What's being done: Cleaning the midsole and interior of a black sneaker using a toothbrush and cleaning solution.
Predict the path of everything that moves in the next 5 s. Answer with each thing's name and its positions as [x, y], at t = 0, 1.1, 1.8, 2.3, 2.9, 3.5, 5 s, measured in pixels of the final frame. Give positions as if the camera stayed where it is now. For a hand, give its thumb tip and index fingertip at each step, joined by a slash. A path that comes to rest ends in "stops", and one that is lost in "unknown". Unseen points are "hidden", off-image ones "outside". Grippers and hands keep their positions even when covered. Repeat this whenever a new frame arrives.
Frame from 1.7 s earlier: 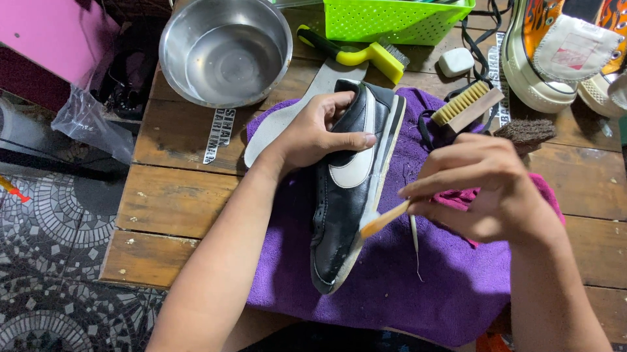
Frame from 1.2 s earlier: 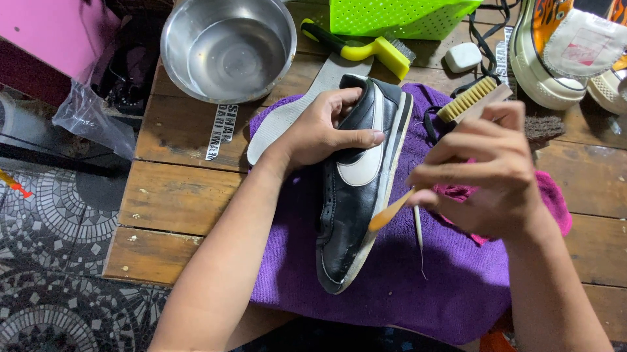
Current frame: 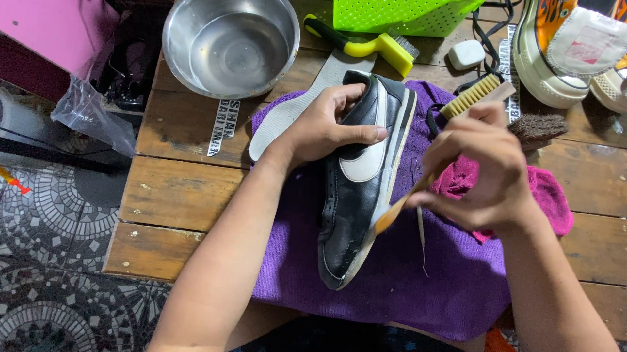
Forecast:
wooden toothbrush: [411, 195] [387, 236] [414, 189] [420, 170] [428, 164] [433, 144] [408, 207]
right hand: [401, 211]/[424, 185] [373, 249]/[396, 228] [402, 199]/[429, 184] [413, 169]/[442, 156] [419, 159]/[450, 154] [424, 152]/[457, 149] [399, 215]/[427, 199]

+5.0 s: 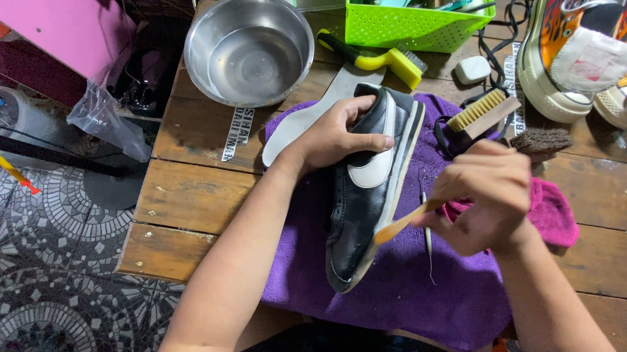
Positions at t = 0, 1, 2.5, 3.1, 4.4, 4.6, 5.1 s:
wooden toothbrush: [418, 212] [418, 211] [402, 248] [433, 178] [435, 172] [442, 148] [444, 145]
right hand: [409, 219]/[437, 205] [403, 224]/[427, 212] [381, 267]/[420, 249] [426, 184]/[450, 176] [428, 170]/[453, 166] [430, 150]/[458, 152] [434, 145]/[463, 148]

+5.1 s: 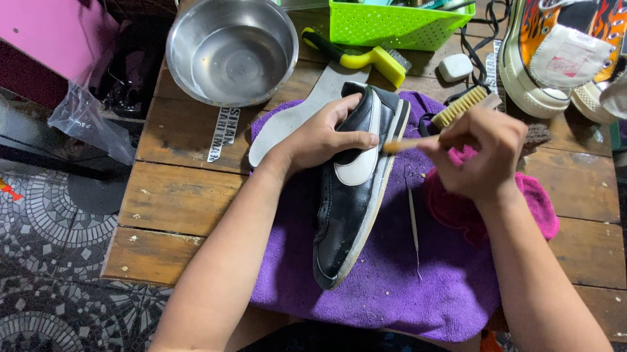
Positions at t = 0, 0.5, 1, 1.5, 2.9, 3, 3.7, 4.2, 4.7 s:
wooden toothbrush: [427, 142] [412, 175] [407, 186] [417, 158] [269, 77] [268, 77] [298, 83] [342, 54] [438, 134]
left hand: [379, 139]/[384, 118] [378, 138]/[381, 120] [377, 138]/[380, 119] [376, 139]/[380, 120] [360, 136]/[365, 89] [359, 136]/[366, 91] [369, 136]/[372, 124] [380, 140]/[375, 124] [377, 139]/[383, 118]
right hand: [417, 142]/[445, 144] [407, 170]/[432, 164] [402, 182]/[426, 174] [412, 158]/[436, 156] [293, 76]/[282, 77] [293, 76]/[281, 77] [321, 89]/[315, 84] [366, 72]/[357, 68] [449, 125]/[454, 141]

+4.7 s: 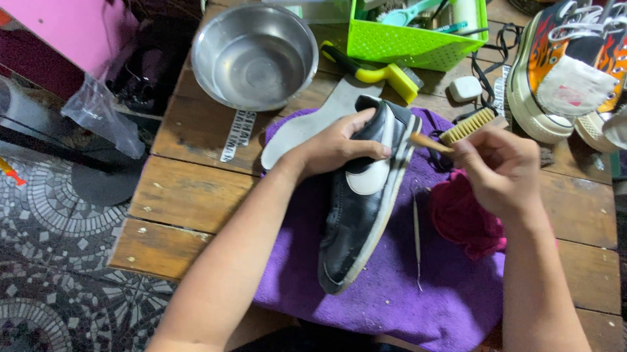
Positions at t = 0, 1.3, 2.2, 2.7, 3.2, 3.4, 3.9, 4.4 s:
wooden toothbrush: [447, 151] [450, 153] [442, 163] [419, 219] [422, 219] [398, 256] [409, 240] [385, 265]
right hand: [457, 143]/[462, 159] [437, 152]/[468, 161] [430, 167]/[457, 172] [414, 216]/[438, 213] [407, 232]/[435, 220] [383, 261]/[416, 246] [381, 257]/[411, 235] [365, 282]/[407, 268]

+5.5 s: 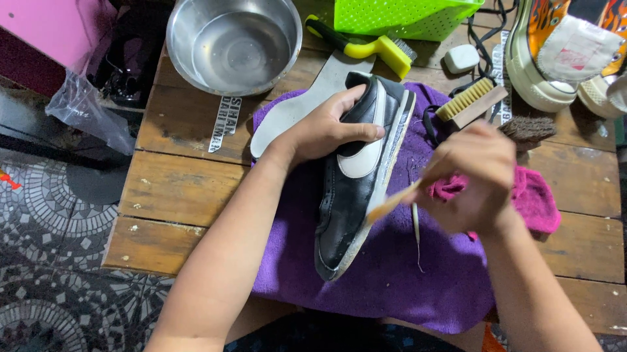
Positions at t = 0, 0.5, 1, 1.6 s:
wooden toothbrush: [409, 192] [412, 185] [444, 121] [441, 124]
right hand: [401, 196]/[426, 186] [403, 184]/[428, 175] [429, 125]/[453, 130] [426, 128]/[461, 130]

